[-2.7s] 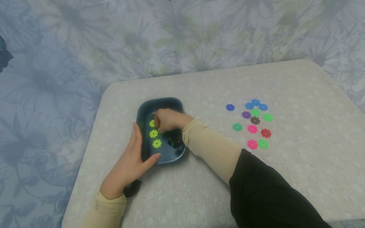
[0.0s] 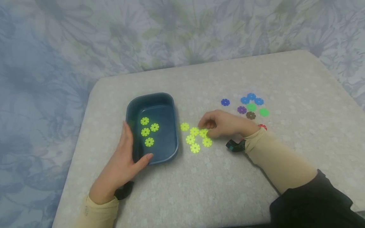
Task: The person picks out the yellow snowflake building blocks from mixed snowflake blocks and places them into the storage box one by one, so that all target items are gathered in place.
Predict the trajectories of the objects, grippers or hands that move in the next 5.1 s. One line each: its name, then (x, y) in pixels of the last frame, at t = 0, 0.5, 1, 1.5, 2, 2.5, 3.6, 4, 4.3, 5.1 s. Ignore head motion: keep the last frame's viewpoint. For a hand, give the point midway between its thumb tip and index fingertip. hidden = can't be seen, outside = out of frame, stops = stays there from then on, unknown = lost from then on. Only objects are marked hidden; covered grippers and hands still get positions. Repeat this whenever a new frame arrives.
yellow snowflake block: (204, 133) (204, 130) (206, 126) stops
right hand: (200, 131) (198, 130) (199, 126) (201, 124) stops

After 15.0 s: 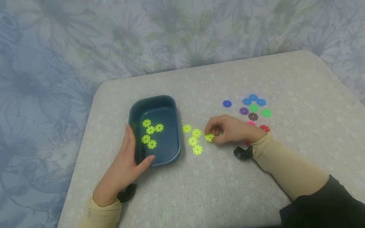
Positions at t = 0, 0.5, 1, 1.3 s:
yellow snowflake block: (209, 137) (210, 137) (205, 134) (195, 123)
right hand: (206, 138) (206, 137) (201, 132) (191, 123)

